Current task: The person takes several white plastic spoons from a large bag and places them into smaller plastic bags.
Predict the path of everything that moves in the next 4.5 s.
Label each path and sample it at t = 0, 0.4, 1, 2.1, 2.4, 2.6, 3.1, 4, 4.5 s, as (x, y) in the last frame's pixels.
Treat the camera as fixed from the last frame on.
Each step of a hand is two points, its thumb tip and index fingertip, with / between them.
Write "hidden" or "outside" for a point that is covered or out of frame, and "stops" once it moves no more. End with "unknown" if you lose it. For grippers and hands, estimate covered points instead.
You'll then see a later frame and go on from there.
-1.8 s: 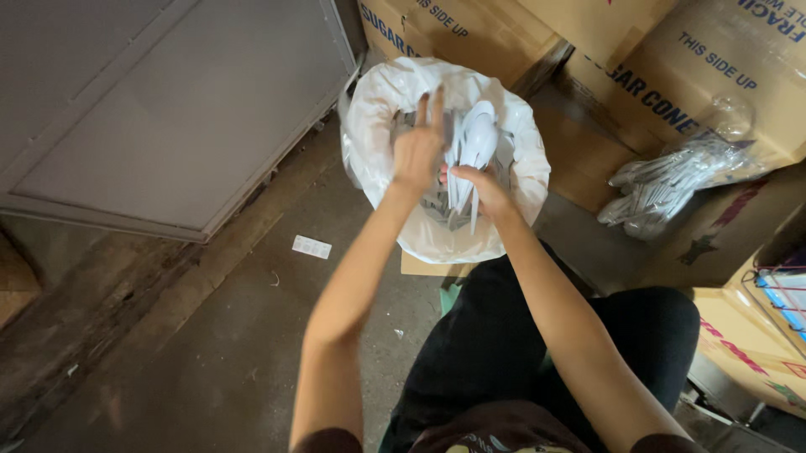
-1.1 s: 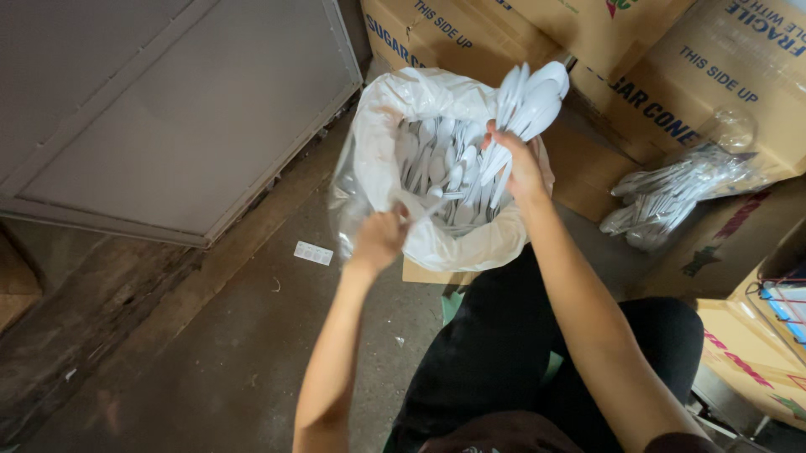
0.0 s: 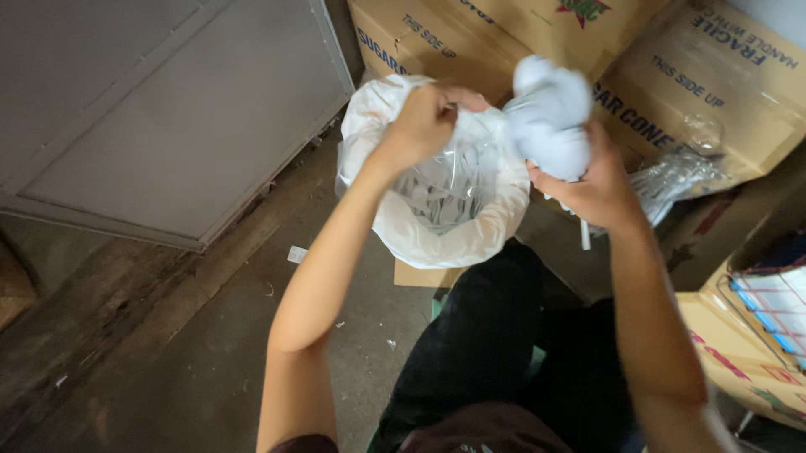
small clear plastic bag: (443, 170) (480, 179) (450, 197) (457, 142) (460, 133) (517, 95) (515, 162) (411, 223) (430, 220)
bunch of white plastic spoons: (554, 132) (529, 192) (459, 196) (448, 171) (451, 161) (460, 138) (461, 181) (408, 207) (415, 206)
left hand: (450, 120)/(479, 103) (465, 205)/(524, 144) (482, 250)/(505, 180) (439, 220)/(400, 157) (448, 168)/(436, 186) (440, 158)/(440, 147) (439, 176)/(442, 172) (367, 218)/(371, 215) (391, 232)/(400, 233)
right hand: (532, 176)/(548, 132) (540, 223)/(542, 178) (488, 181)/(476, 174) (500, 88)/(495, 84) (534, 122)/(541, 97) (580, 148)/(605, 92) (561, 169)/(604, 151) (479, 190)/(483, 188) (486, 204)/(495, 184)

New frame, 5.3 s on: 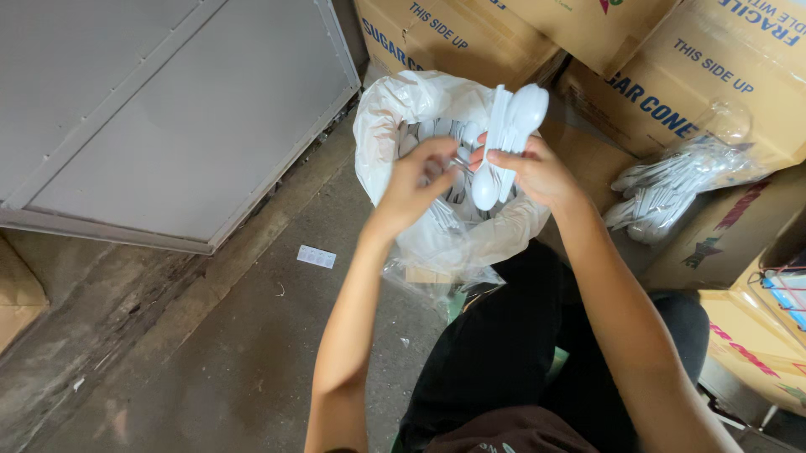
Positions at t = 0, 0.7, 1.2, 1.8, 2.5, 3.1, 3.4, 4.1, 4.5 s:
small clear plastic bag: (441, 258) (441, 258) (441, 258) (451, 247) (428, 185) (446, 131) (447, 119) (432, 252) (442, 239)
bunch of white plastic spoons: (508, 142) (528, 154) (490, 176) (483, 248) (421, 163) (432, 166) (444, 157) hidden hidden
left hand: (452, 172)/(453, 150) (451, 149)/(455, 136) (467, 197)/(493, 176) (421, 251)/(467, 209) (455, 164)/(463, 119) (399, 120)/(421, 66) (391, 112)/(401, 48) (370, 282)/(406, 268) (391, 291)/(412, 293)
right hand: (493, 160)/(482, 146) (509, 155)/(502, 161) (493, 163)/(484, 169) (499, 274)/(503, 265) (431, 154)/(437, 157) (474, 154)/(495, 144) (493, 117)/(497, 113) (473, 211)/(477, 173) (468, 214)/(469, 185)

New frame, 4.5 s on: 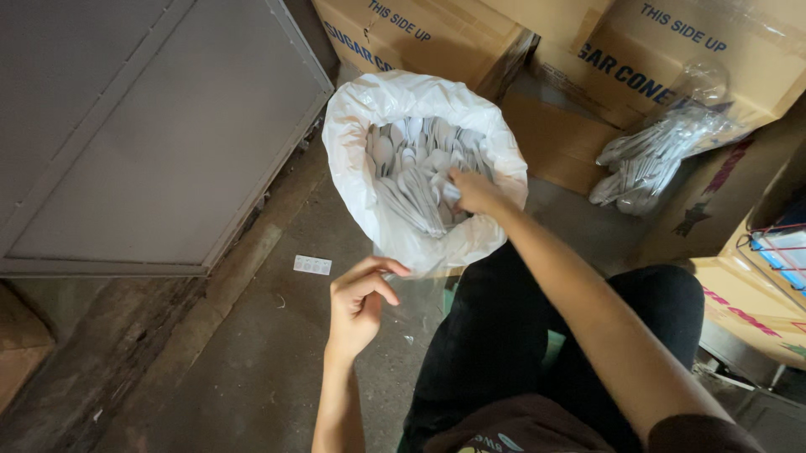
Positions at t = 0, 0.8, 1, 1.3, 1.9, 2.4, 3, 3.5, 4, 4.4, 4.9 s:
small clear plastic bag: (422, 242) (425, 268) (425, 268) (425, 268) (425, 268) (425, 268) (425, 268) (423, 259) (445, 217) (444, 206) (457, 240)
bunch of white plastic spoons: (451, 193) (489, 154) (488, 151) (499, 147) (477, 165) (485, 177) (476, 215) (486, 195) (509, 189) (468, 215) (497, 216)
left hand: (374, 299)/(394, 300) (456, 166)/(463, 146) (452, 159)/(459, 149) (431, 147)/(432, 138) (453, 179)/(461, 166) (470, 201)/(472, 163) (436, 203)/(428, 188) (428, 314)/(414, 282) (444, 169)/(444, 168) (459, 169)/(458, 166) (480, 195)/(485, 190)
right hand: (455, 211)/(453, 182) (481, 165)/(472, 155) (482, 155)/(475, 151) (498, 140)/(492, 136) (465, 173)/(464, 154) (470, 192)/(467, 183) (471, 226)/(486, 216) (513, 199)/(511, 200) (509, 224)/(496, 226) (503, 239)/(490, 203) (505, 216)/(504, 214)

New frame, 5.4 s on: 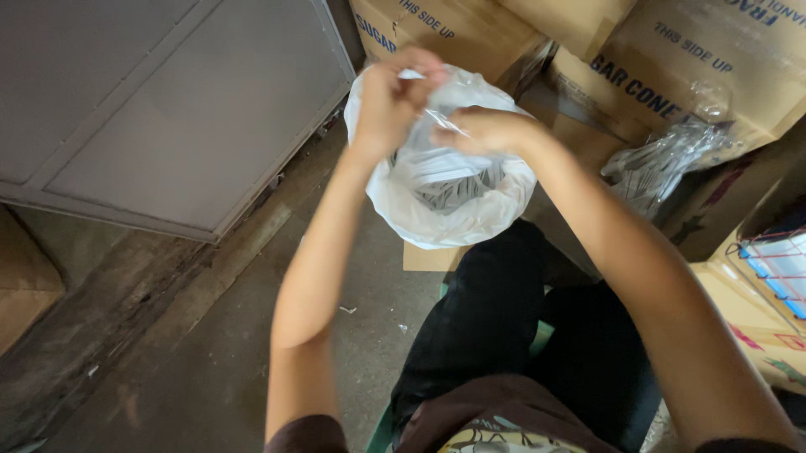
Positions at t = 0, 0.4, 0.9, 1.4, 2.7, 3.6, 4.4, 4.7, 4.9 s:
small clear plastic bag: (435, 138) (441, 105) (449, 120) (395, 216) (412, 222) (413, 216) (416, 219) (408, 217) (411, 201)
bunch of white plastic spoons: (441, 164) (449, 148) hidden hidden hidden hidden hidden hidden hidden
bunch of white plastic spoons: hidden hidden hidden hidden hidden hidden (463, 177) (462, 153) (462, 110)
left hand: (437, 76)/(441, 70) (391, 41)/(382, 19) (461, 172)/(436, 118) (422, 223)/(423, 194) (367, 233)/(377, 217) (366, 220)/(371, 202) (373, 217)/(383, 201) (369, 214)/(377, 191) (378, 209)/(380, 168)
right hand: (436, 128)/(446, 143) (478, 76)/(472, 74) (440, 95)/(417, 91) (484, 178)/(480, 173) (475, 167)/(482, 151) (492, 170)/(485, 169) (468, 164)/(478, 160) (491, 133)/(484, 129) (489, 131)/(488, 130)

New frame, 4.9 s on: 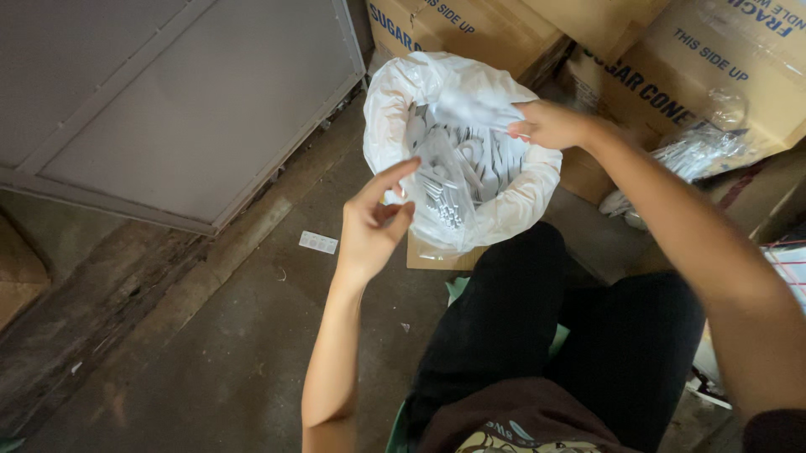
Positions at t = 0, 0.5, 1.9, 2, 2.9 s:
small clear plastic bag: (441, 201) (481, 204) (470, 161) (469, 151) (582, 211)
bunch of white plastic spoons: (485, 111) (536, 197) (470, 173) (471, 172) hidden
left hand: (412, 209)/(418, 166) (461, 200)/(486, 146) (462, 126)/(466, 92) (445, 115)/(447, 86) (594, 237)/(588, 180)
right hand: (512, 133)/(510, 132) (568, 223)/(577, 227) (471, 133)/(477, 114) (481, 146)/(491, 117) (654, 217)/(646, 211)

